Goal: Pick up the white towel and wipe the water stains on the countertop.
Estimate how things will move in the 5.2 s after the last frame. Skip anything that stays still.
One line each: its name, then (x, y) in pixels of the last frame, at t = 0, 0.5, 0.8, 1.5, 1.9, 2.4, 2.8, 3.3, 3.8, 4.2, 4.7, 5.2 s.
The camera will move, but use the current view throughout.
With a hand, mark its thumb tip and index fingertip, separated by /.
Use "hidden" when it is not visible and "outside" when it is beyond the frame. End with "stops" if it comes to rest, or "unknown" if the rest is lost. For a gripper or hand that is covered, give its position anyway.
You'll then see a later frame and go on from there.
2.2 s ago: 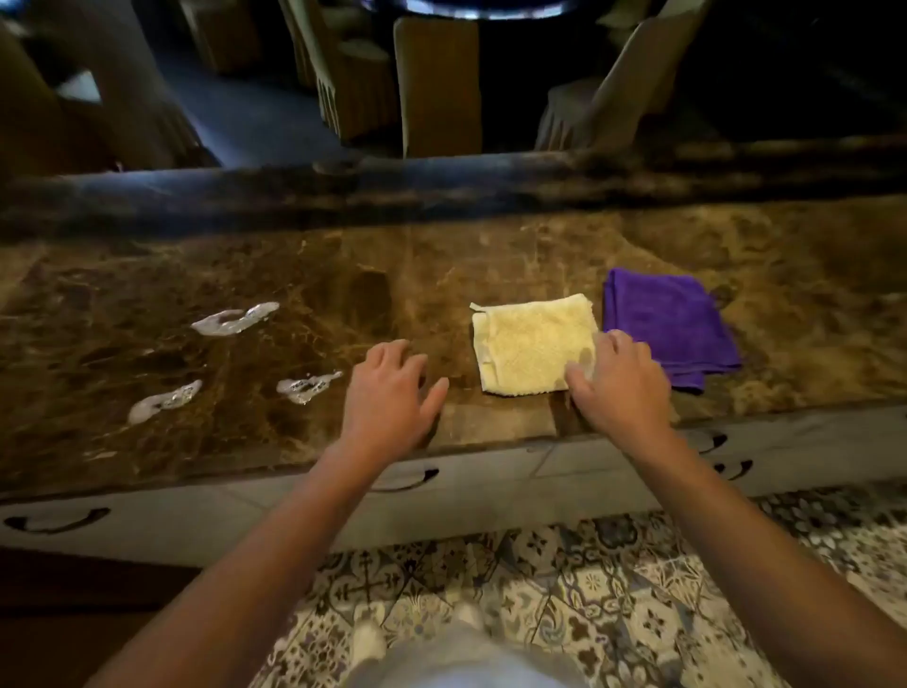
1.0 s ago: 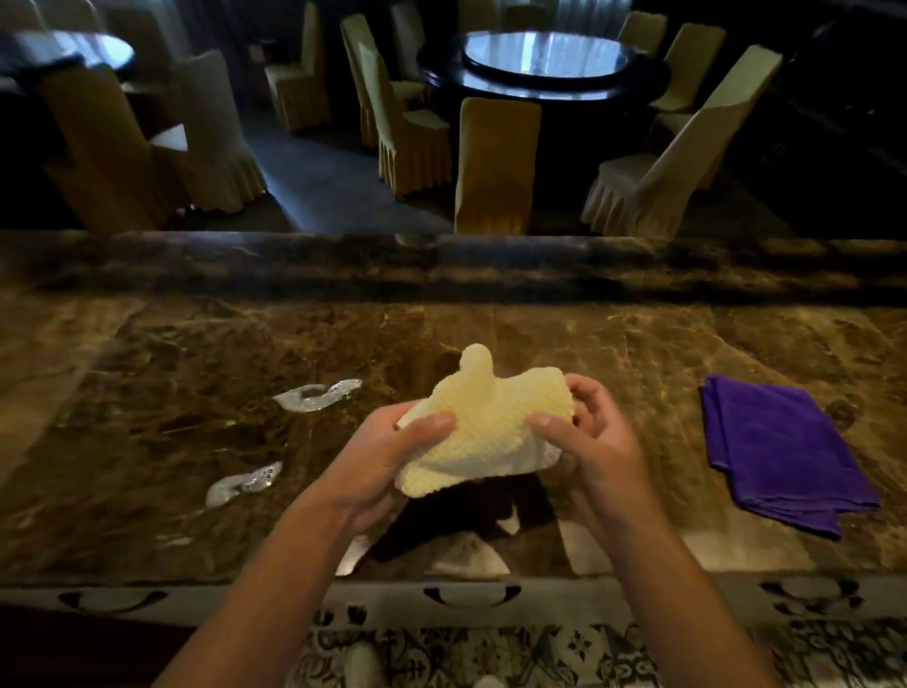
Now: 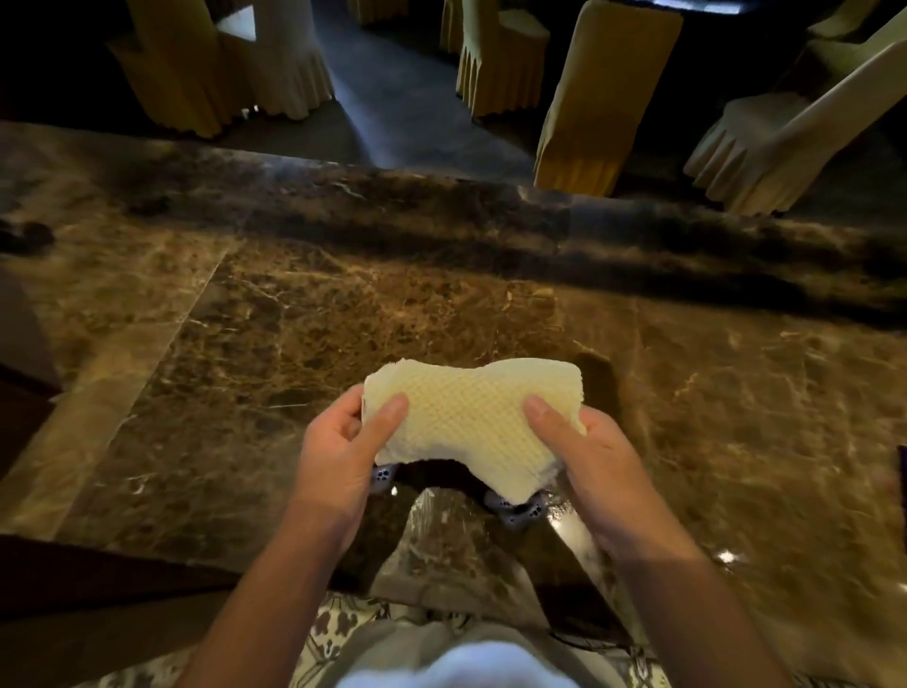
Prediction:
pale yellowish-white towel: (475, 418) (534, 384) (503, 381) (481, 373) (419, 359) (452, 314) (491, 371) (438, 409) (423, 392) (413, 337) (414, 476) (337, 504)
left hand: (406, 394)/(405, 374) (300, 387)/(283, 363) (292, 376)/(268, 342) (290, 381)/(266, 345) (277, 388)/(266, 356) (239, 418)/(221, 382) (241, 419)/(221, 384) (240, 418)/(219, 383) (242, 418)/(220, 383) (240, 418)/(220, 383) (203, 450)/(206, 403) (201, 451)/(204, 404)
right hand: (533, 398)/(504, 397) (509, 424)/(524, 421) (465, 386)/(485, 347) (447, 383)/(461, 344) (383, 380)/(387, 342) (412, 328)/(423, 295) (460, 394)/(459, 354) (411, 446)/(399, 404) (394, 420)/(389, 376) (378, 358)/(382, 319) (371, 502)/(383, 447) (290, 526)/(313, 467)

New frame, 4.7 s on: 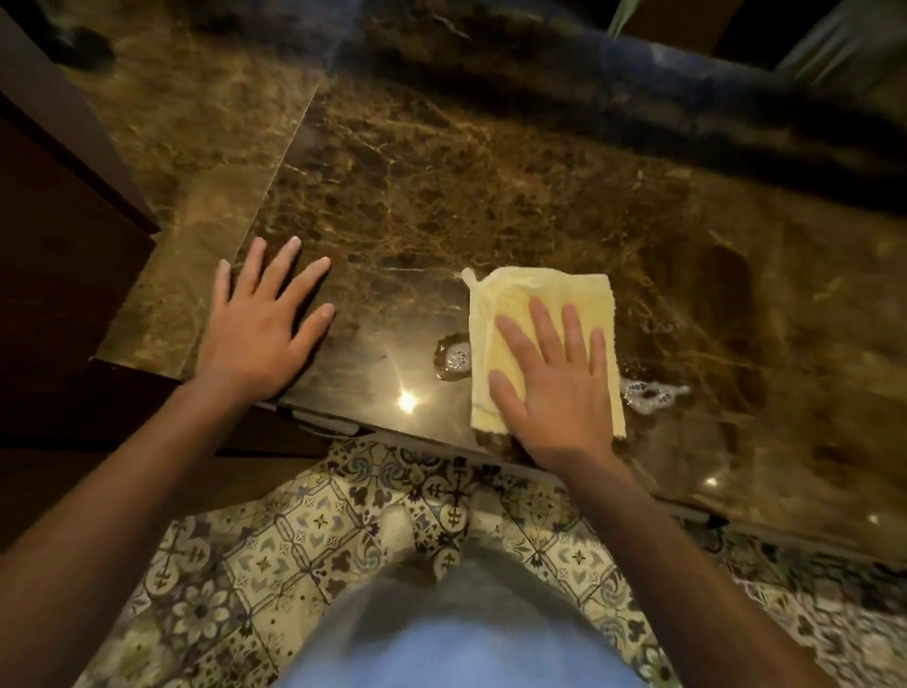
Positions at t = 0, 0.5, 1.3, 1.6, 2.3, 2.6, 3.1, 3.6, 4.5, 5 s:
pale yellowish-white towel: (544, 352) (472, 368) (540, 386) (577, 318) (558, 339) (567, 428) (519, 355) (721, 337) (728, 440) (412, 436)
left hand: (325, 303)/(318, 256) (323, 305)/(315, 258) (324, 305)/(314, 256) (325, 306)/(315, 258) (324, 307)/(314, 260) (324, 305)/(313, 259) (324, 307)/(313, 260) (325, 307)/(311, 260) (334, 287)/(315, 242) (331, 291)/(312, 247)
right hand: (498, 373)/(504, 321) (423, 386)/(438, 333) (487, 405)/(503, 352) (520, 318)/(548, 278) (497, 346)/(527, 301) (515, 452)/(534, 395) (465, 370)/(482, 316) (669, 324)/(709, 294) (686, 417)/(698, 391) (432, 454)/(391, 448)

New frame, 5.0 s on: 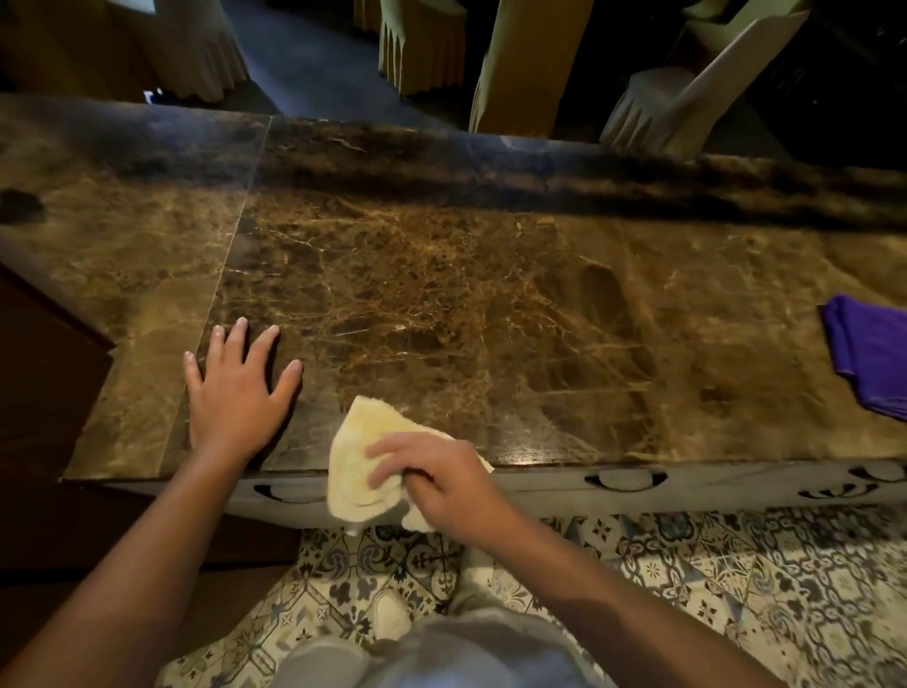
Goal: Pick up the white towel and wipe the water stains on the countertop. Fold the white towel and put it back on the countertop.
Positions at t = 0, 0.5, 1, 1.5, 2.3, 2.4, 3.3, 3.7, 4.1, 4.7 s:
pale yellowish-white towel: (394, 461) (530, 264) (398, 470) (564, 515) outside outside outside outside (900, 297) (809, 297)
left hand: (292, 362)/(267, 330) (293, 359)/(268, 327) (287, 366)/(267, 332) (458, 443)/(484, 433) outside outside (840, 410)/(833, 424) (873, 360)/(842, 363) (812, 275)/(817, 288) (734, 286)/(725, 306)
right hand: (415, 472)/(378, 476) (513, 270)/(497, 255) (434, 480)/(408, 496) (581, 464)/(561, 445) (905, 575)/(822, 548) outside/(829, 554) outside outside (886, 292)/(853, 293) (799, 291)/(783, 309)

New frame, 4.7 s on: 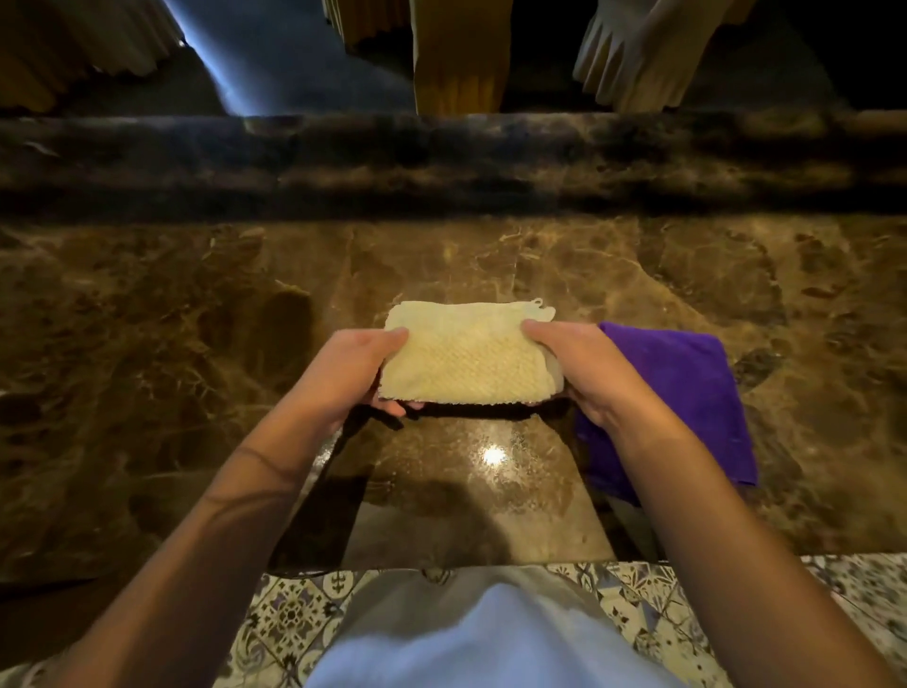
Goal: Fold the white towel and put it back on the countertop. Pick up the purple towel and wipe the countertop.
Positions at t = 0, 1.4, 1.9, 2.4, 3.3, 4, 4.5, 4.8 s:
pale yellowish-white towel: (469, 353) (391, 410) stops
purple towel: (677, 404) (677, 404) (647, 417) (654, 413) (307, 414) (78, 619) outside (138, 495)
left hand: (407, 330)/(419, 351) (473, 359)/(448, 321) (641, 369)/(574, 352) (664, 358)/(649, 356) (226, 362)/(250, 397) outside/(38, 596) outside outside
right hand: (522, 328)/(514, 348) (696, 363)/(726, 340) (686, 378)/(722, 371) (684, 382)/(699, 396) (298, 392)/(315, 349) (22, 600)/(72, 553) outside (11, 522)/(112, 474)

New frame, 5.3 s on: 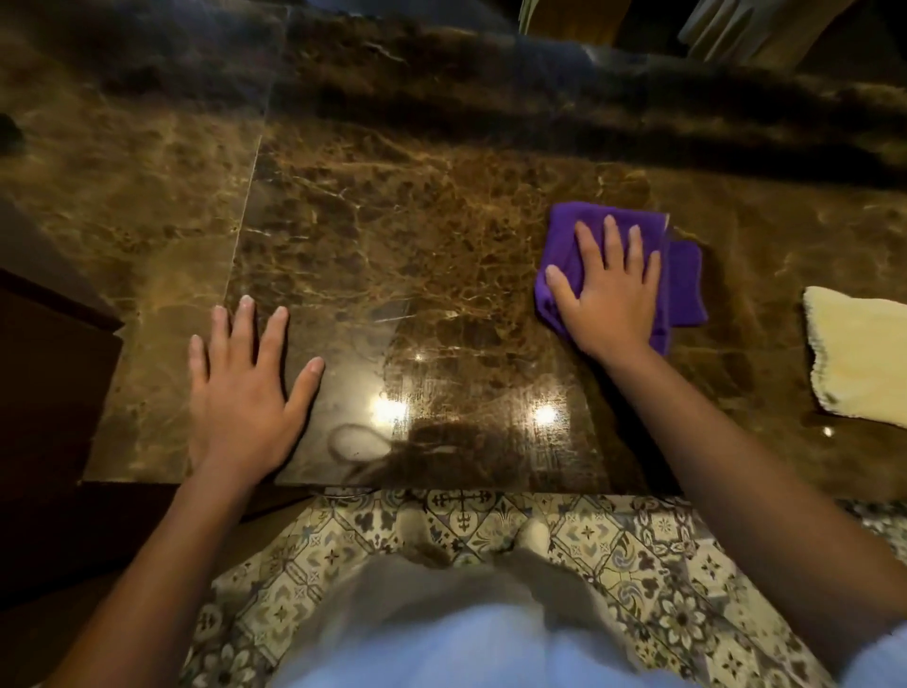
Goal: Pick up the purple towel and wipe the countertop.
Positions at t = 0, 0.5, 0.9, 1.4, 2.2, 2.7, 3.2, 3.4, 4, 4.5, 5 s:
purple towel: (616, 277) (483, 390) (642, 345) (440, 323) (403, 264) (545, 323) (525, 419) (693, 432) (707, 237) (604, 398) (570, 258)
left hand: (312, 358)/(272, 311) (305, 359)/(267, 312) (261, 403)/(232, 351) (258, 389)/(212, 340) (241, 366)/(205, 316) (266, 374)/(220, 328) (272, 372)/(232, 330) (355, 358)/(327, 302) (360, 351)/(330, 304) stops
right hand: (553, 271)/(582, 234) (416, 412)/(429, 345) (577, 345)/(597, 298) (377, 347)/(377, 289) (339, 278)/(354, 225) (484, 337)/(489, 286) (461, 442)/(460, 379) (624, 436)/(631, 381) (645, 221)/(664, 192) (542, 424)/(540, 365) (505, 265)/(520, 220)

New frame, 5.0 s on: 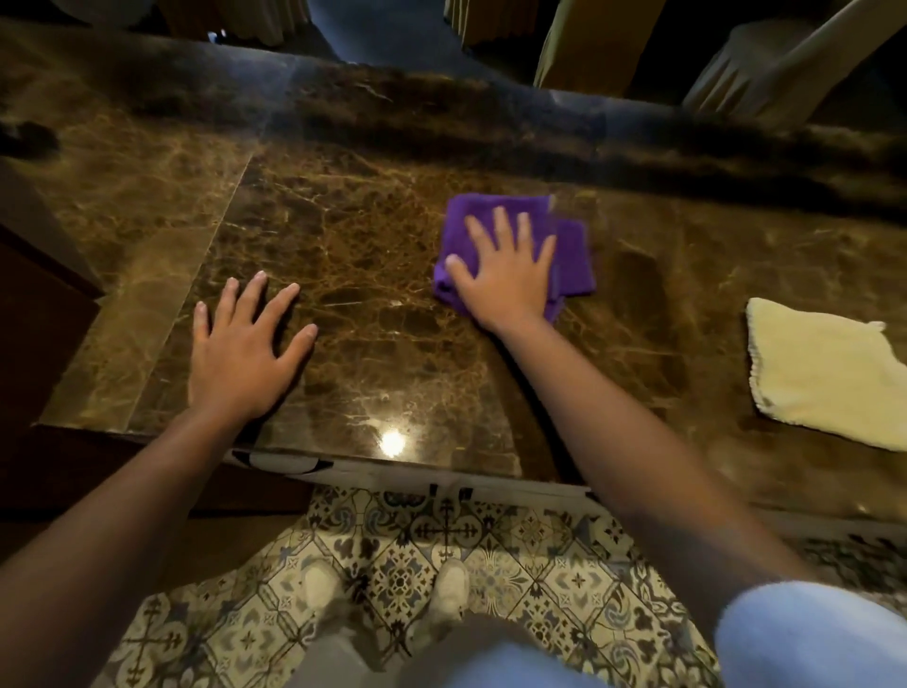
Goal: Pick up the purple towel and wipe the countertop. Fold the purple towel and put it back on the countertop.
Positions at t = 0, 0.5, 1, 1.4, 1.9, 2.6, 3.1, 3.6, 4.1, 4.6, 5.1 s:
purple towel: (510, 257) (673, 429) (642, 241) (507, 222) (363, 357) (306, 590) outside outside outside outside outside
left hand: (307, 325)/(288, 285) (308, 326)/(290, 287) (309, 327)/(290, 287) (309, 326)/(291, 286) (227, 345)/(207, 307) (208, 364)/(219, 343) (232, 665)/(247, 519) (621, 662)/(606, 663) outside outside outside
right hand: (453, 263)/(474, 227) (604, 427)/(629, 382) (589, 227)/(619, 206) (450, 218)/(473, 189) (299, 378)/(314, 328) (315, 555)/(295, 520) (346, 561)/(312, 564) (723, 667)/(691, 686) outside outside outside

